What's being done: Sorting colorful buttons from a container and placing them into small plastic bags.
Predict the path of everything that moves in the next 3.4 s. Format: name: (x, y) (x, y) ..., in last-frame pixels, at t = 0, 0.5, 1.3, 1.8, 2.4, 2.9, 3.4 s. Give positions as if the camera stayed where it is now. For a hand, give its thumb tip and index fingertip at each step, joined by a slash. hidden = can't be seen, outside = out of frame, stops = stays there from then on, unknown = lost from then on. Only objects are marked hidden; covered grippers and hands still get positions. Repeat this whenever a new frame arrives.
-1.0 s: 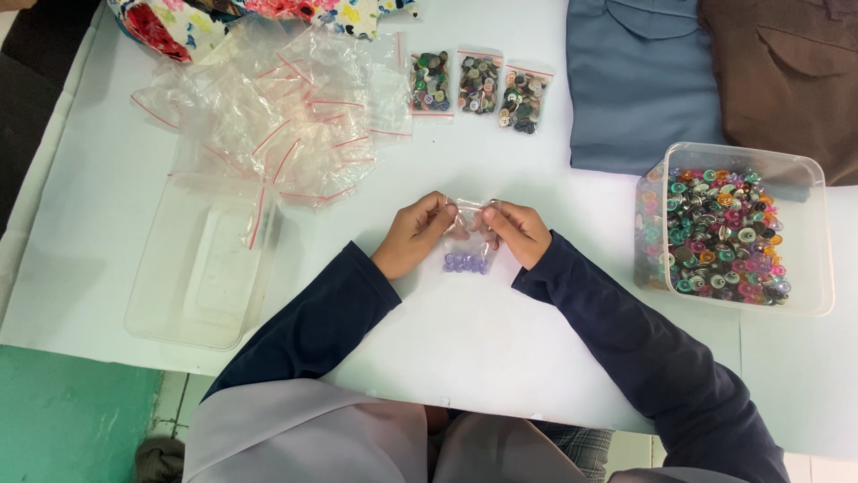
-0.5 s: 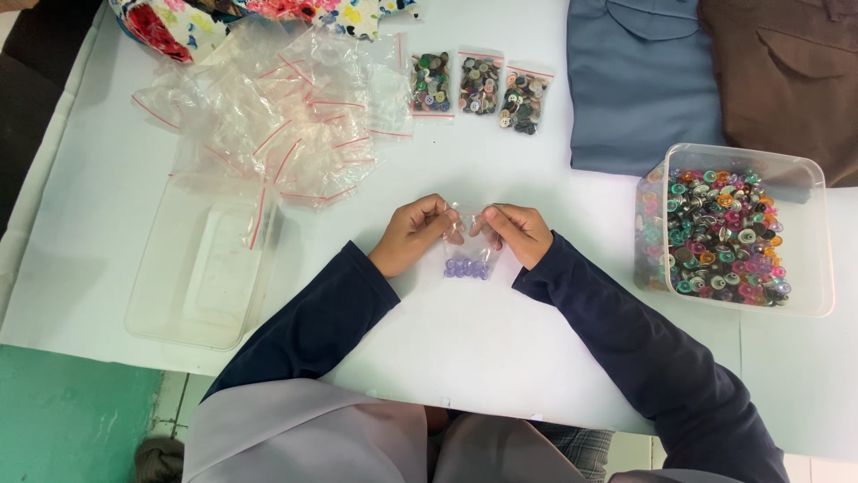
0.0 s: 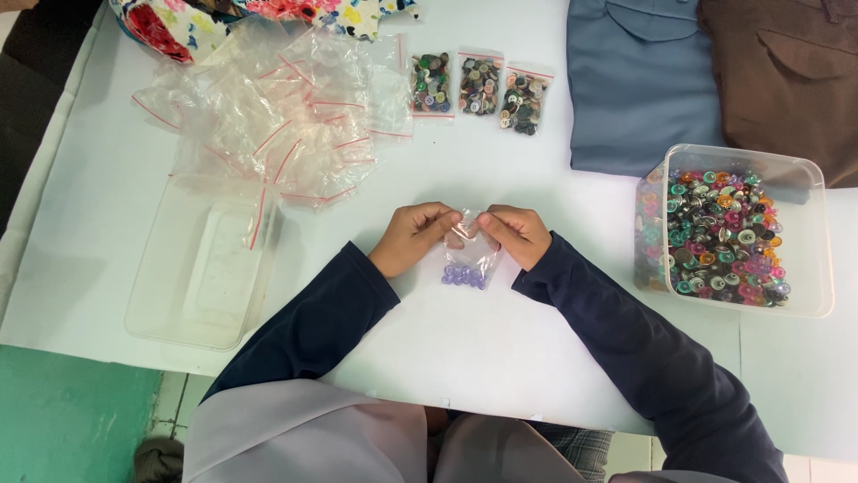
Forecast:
small plastic bag of purple buttons: (466, 255) (469, 268) (468, 275) (254, 275) (226, 244) (237, 240) (256, 231)
left hand: (463, 215)/(464, 231) (463, 226)/(463, 235) (443, 245)/(433, 255) (240, 297)/(218, 316) (191, 288)/(172, 264) (229, 272)/(223, 282) (237, 273)/(236, 286)
right hand: (482, 215)/(484, 243) (469, 227)/(473, 244) (463, 230)/(475, 256) (272, 256)/(257, 260) (222, 244)/(215, 247) (279, 223)/(251, 214) (287, 200)/(278, 201)

